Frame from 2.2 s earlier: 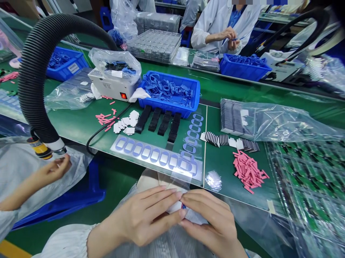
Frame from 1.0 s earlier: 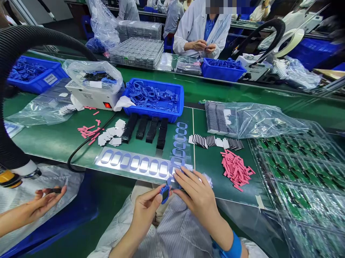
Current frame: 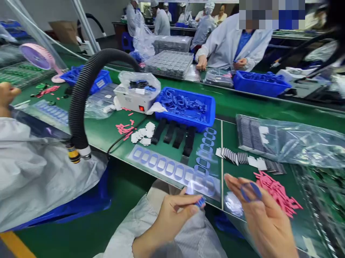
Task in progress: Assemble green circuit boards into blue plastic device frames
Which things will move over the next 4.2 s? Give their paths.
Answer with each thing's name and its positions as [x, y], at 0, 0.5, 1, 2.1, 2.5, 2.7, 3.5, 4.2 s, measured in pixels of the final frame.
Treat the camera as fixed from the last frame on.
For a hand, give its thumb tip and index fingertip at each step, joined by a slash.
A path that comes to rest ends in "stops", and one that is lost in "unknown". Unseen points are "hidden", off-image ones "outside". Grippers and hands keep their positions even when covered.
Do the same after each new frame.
blue plastic device frame with LCD: [200, 203] [66, 225] [96, 168] [144, 202] [179, 201] [181, 202] [176, 200] [179, 204]
blue oval cover with clear window: [251, 192] [101, 171] [102, 176] [174, 202] [216, 208] [218, 210] [185, 203] [185, 209]
left hand: [199, 206]/[202, 198] [65, 222]/[63, 211] [91, 170]/[96, 163] [136, 195]/[142, 184] [171, 193]/[183, 188] [174, 192]/[187, 188] [172, 200]/[178, 189] [178, 209]/[179, 195]
right hand: [248, 198]/[237, 180] [104, 168]/[96, 170] [103, 173]/[100, 172] [181, 199]/[163, 195] [222, 205]/[204, 198] [225, 205]/[207, 198] [184, 214]/[190, 189] [183, 219]/[189, 192]

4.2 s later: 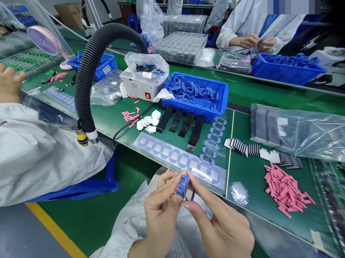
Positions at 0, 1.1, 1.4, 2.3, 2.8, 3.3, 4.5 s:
blue plastic device frame with LCD: [182, 186] [200, 198] [210, 209] [199, 194] [199, 200] [199, 197] [200, 192]
left hand: [181, 191]/[183, 178] [190, 207]/[208, 190] [202, 215]/[217, 192] [189, 193]/[197, 193] [193, 200]/[195, 199] [194, 197]/[195, 198] [195, 192]/[196, 192]
right hand: [186, 200]/[194, 174] [198, 199]/[201, 183] [209, 204]/[204, 199] [190, 196]/[201, 185] [207, 197]/[201, 191] [206, 201]/[203, 196] [206, 197]/[205, 192]

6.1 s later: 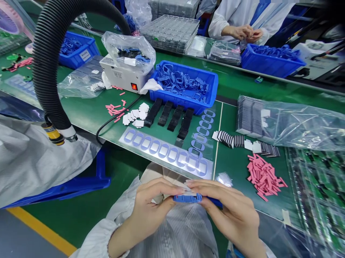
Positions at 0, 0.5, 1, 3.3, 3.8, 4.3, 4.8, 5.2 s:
blue plastic device frame with LCD: [188, 198] [185, 191] [197, 202] hidden [216, 207] [209, 201] [205, 200] [206, 201]
green circuit board: hidden hidden hidden [318, 207] [239, 198] [252, 203] [217, 205] [218, 208]
left hand: [182, 197]/[187, 194] [183, 204]/[178, 175] [186, 207]/[193, 180] unknown
right hand: [199, 194]/[190, 192] [193, 209]/[199, 180] [200, 192]/[194, 187] [329, 208]/[324, 190] [242, 203]/[245, 190] [253, 213]/[248, 191] [221, 216]/[224, 194] [220, 216]/[222, 194]

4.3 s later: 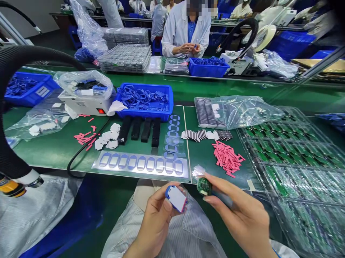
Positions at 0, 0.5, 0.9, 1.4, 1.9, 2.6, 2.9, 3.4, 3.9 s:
blue plastic device frame with LCD: [176, 199] [171, 198] [171, 199] [171, 194] [175, 193] [178, 194] [176, 189] [175, 192] [177, 194]
green circuit board: [204, 186] [179, 199] [178, 201] [177, 198] [177, 199] [177, 201] [177, 196] [176, 200] [178, 203]
left hand: [170, 197]/[176, 184] [174, 208]/[171, 187] [176, 209]/[173, 189] [178, 203]/[171, 191] [171, 196]/[171, 188] [173, 197]/[176, 188] [164, 192]/[172, 183] [168, 196]/[168, 186] [170, 200]/[175, 188]
right hand: [206, 195]/[200, 178] [185, 208]/[181, 188] [184, 208]/[177, 188] [185, 201]/[179, 187] [180, 204]/[179, 183] [178, 199]/[176, 197] [178, 193]/[178, 190] [184, 201]/[178, 191] [184, 202]/[180, 191]

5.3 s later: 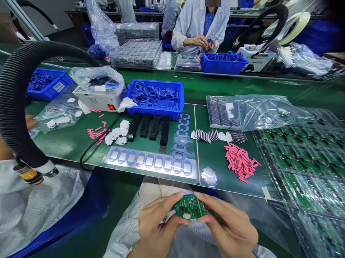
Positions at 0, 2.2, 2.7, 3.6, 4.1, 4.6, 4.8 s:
blue plastic device frame with LCD: hidden hidden [185, 132] [202, 59] stops
green circuit board: [190, 208] [183, 194] [190, 135] hidden hidden hidden hidden
right hand: [199, 212]/[197, 193] [192, 189]/[182, 179] [193, 127]/[192, 130] [204, 132]/[200, 132] [161, 153]/[161, 151] [159, 149]/[164, 148] [158, 149]/[162, 149]

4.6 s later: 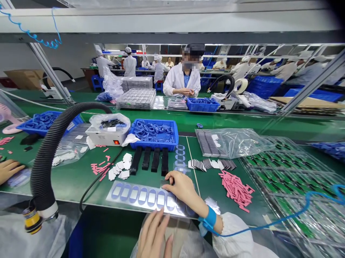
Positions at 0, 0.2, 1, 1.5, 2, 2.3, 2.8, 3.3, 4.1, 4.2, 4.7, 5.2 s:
small dark LCD panel: [165, 183] [165, 185] [194, 251] [205, 248] [205, 247] [201, 241] [183, 226] [183, 228] [199, 248] [201, 247] stops
right hand: [162, 181]/[167, 180] [162, 180]/[166, 181] [194, 240]/[196, 244] [213, 231]/[211, 239] [208, 231]/[208, 239] [213, 231]/[209, 239] [234, 216]/[234, 218] [212, 210]/[207, 202] [208, 252]/[210, 244] [207, 237]/[210, 244] [208, 232]/[206, 239] [209, 235]/[208, 242]

